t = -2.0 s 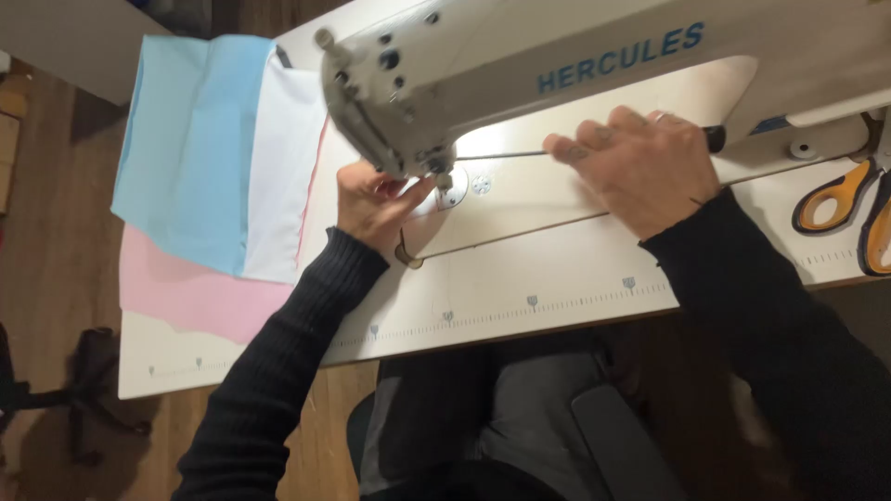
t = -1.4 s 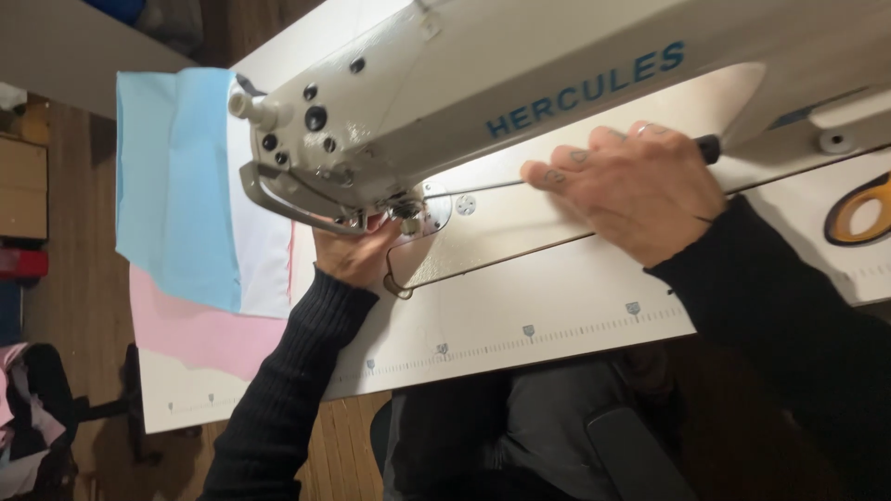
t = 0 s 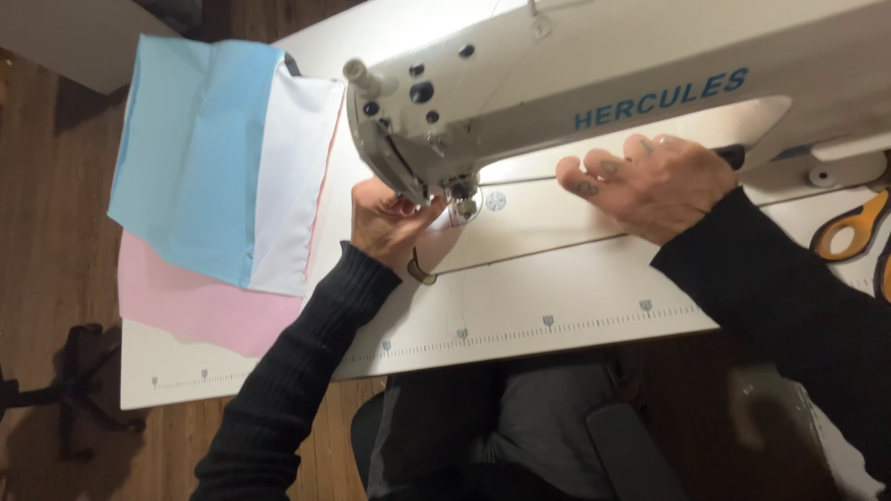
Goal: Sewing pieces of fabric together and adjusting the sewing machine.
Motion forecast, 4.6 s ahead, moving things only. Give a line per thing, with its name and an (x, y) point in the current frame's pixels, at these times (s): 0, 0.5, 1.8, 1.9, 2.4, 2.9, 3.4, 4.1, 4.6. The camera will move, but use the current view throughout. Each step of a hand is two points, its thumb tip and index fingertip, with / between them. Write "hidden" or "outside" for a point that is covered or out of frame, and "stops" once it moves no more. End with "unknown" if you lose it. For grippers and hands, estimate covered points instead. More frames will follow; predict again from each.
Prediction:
black-handled screwdriver: (610, 170) (607, 190) (608, 188) (612, 182) (610, 181) (603, 187) (615, 188) (607, 205) (594, 206)
left hand: (442, 195)/(435, 197) (449, 202)/(445, 197) (442, 203)/(440, 177) (440, 206)/(434, 180) (444, 203)/(441, 178) (443, 210)/(439, 187) (452, 217)/(449, 197) (451, 219)/(448, 206) (449, 222)/(448, 212)
right hand: (596, 163)/(584, 161) (552, 196)/(578, 209) (594, 187)/(555, 164) (594, 181)/(562, 167) (596, 182)/(558, 167) (592, 184)/(553, 170) (574, 194)/(542, 172) (533, 217)/(552, 235) (512, 218)/(524, 199)

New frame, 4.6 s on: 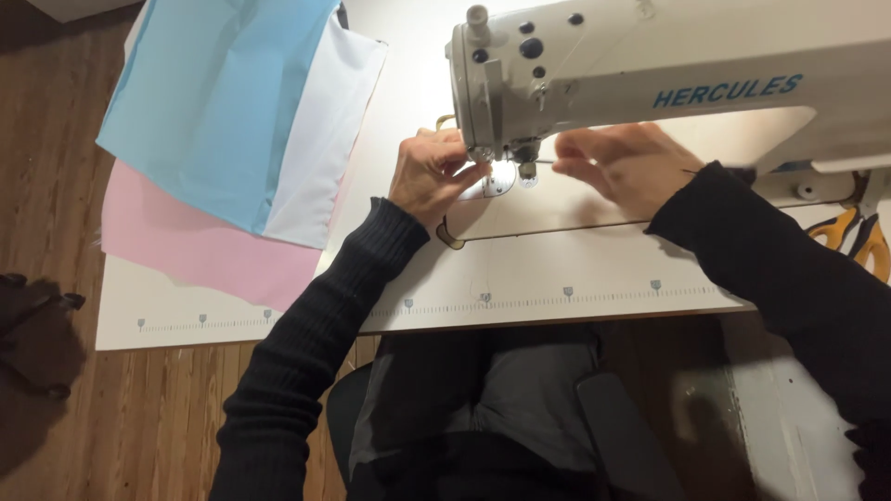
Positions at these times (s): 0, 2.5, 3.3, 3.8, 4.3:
black-handled screwdriver: (640, 168) hidden hidden hidden (656, 217)
left hand: (489, 168)/(492, 158) (222, 376)/(226, 367) (239, 340)/(242, 333) (272, 296)/(269, 284) (286, 287)/(266, 261)

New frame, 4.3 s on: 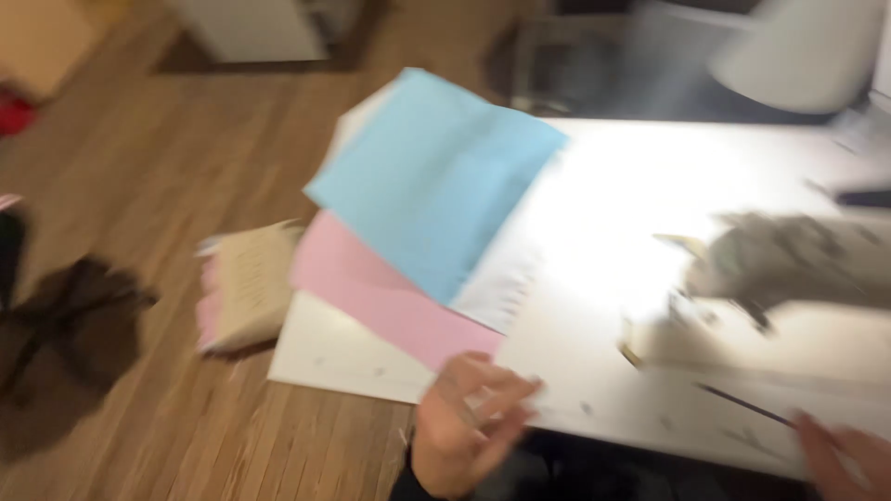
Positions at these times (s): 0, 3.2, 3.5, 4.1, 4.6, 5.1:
pink, blue and white fabric pieces: (429, 220) (488, 314) (443, 219) (454, 369) (480, 389) (495, 400)
left hand: (521, 395)/(524, 369) (504, 443)/(515, 398) (334, 392)/(340, 362) (314, 457)/(259, 441) (479, 255)/(475, 248) (496, 242)/(491, 238)

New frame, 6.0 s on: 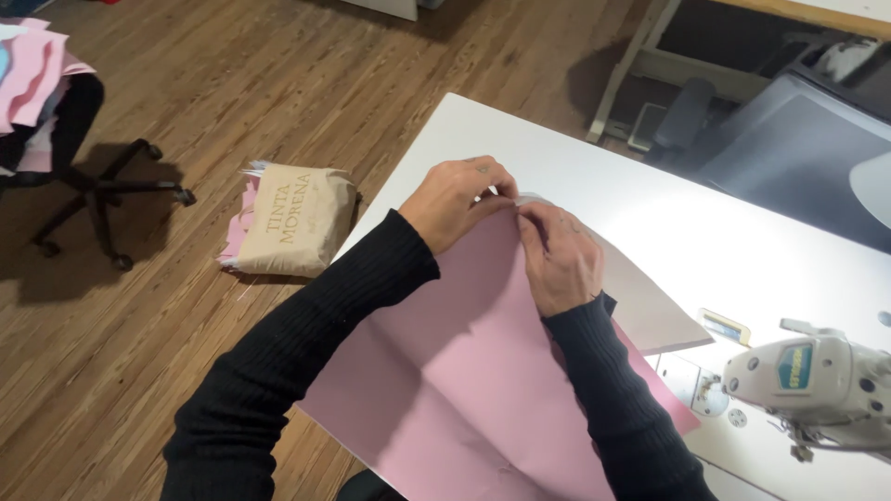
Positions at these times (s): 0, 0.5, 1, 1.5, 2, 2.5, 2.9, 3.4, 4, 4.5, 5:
pink, blue and white fabric pieces: (487, 369) (492, 375) (481, 438) (464, 463) (499, 417) (502, 390) (497, 389) (371, 346) (488, 386) (483, 395) (489, 395)
left hand: (510, 203)/(511, 193) (463, 208)/(469, 197) (290, 379)/(268, 383) (391, 387)/(377, 378) (418, 314)/(425, 304) (466, 241)/(465, 232) (504, 251)/(503, 245) (261, 223)/(301, 233) (577, 269)/(577, 269) (586, 264)/(585, 265) (602, 267)/(593, 266)
right hand: (525, 218)/(529, 209) (516, 217)/(535, 209) (519, 350)/(509, 333) (495, 399)/(513, 382) (534, 360)/(540, 340) (588, 341)/(607, 330) (588, 329)/(603, 333) (493, 424)/(491, 410) (594, 446)/(612, 456) (583, 299)/(584, 310) (604, 315)/(593, 323)

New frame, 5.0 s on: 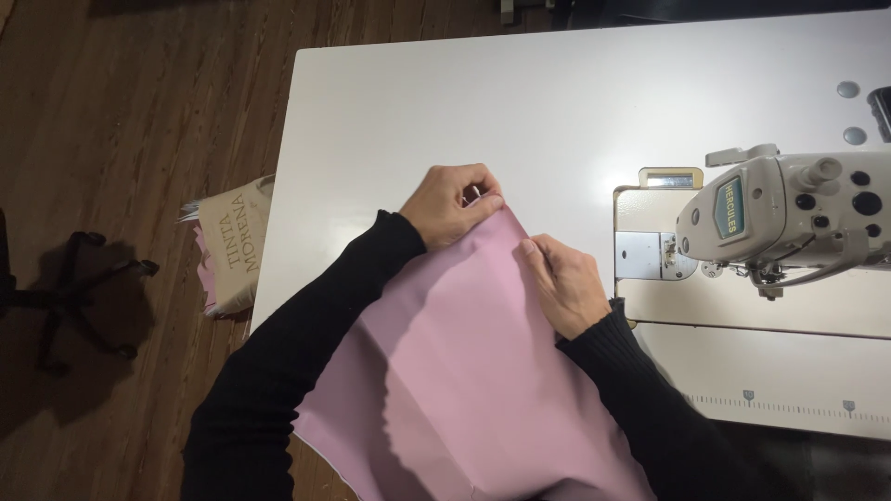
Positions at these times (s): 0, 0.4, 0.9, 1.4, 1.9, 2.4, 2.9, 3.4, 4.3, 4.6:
pink, blue and white fabric pieces: (466, 369) (456, 373) (499, 380) (518, 393) (415, 356) (389, 192) (407, 235) stops
left hand: (497, 199)/(491, 201) (488, 197)/(477, 193) (638, 247)/(630, 236) (658, 261)/(649, 255) (575, 215)/(573, 203) (578, 177)/(595, 126) (472, 395)/(466, 366) (712, 429)/(715, 397) (667, 441)/(684, 454) (620, 459)/(625, 449)
right hand: (525, 245)/(524, 254) (560, 326)/(554, 330) (647, 419)/(640, 413) (688, 444)/(704, 412) (540, 385)/(550, 362) (558, 334)/(559, 300) (800, 314)/(814, 315) (739, 283)/(768, 279) outside outside

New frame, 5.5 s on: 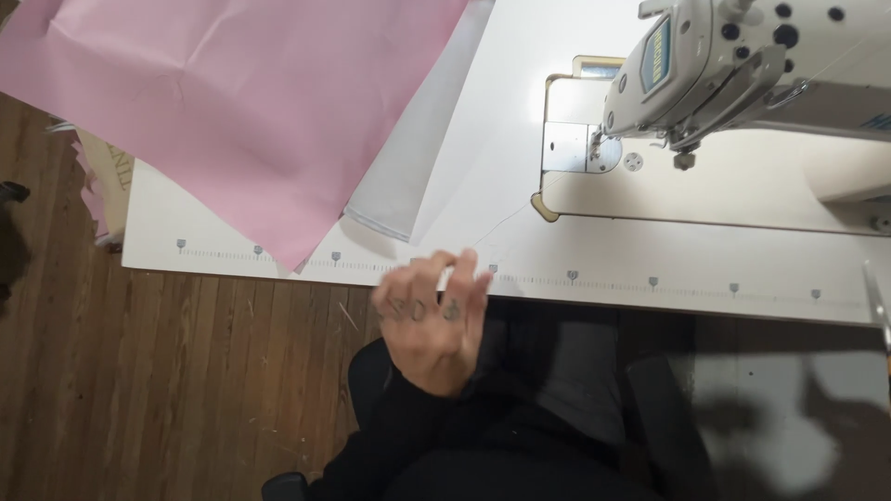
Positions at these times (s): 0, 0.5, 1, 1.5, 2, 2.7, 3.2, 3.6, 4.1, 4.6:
orange and black scissors: (779, 366) (695, 402) (534, 360) (508, 341) (836, 330) (809, 266) stops
left hand: (486, 270)/(467, 253) (500, 250)/(480, 251) (461, 302)/(452, 306) (452, 293)/(438, 299) unknown

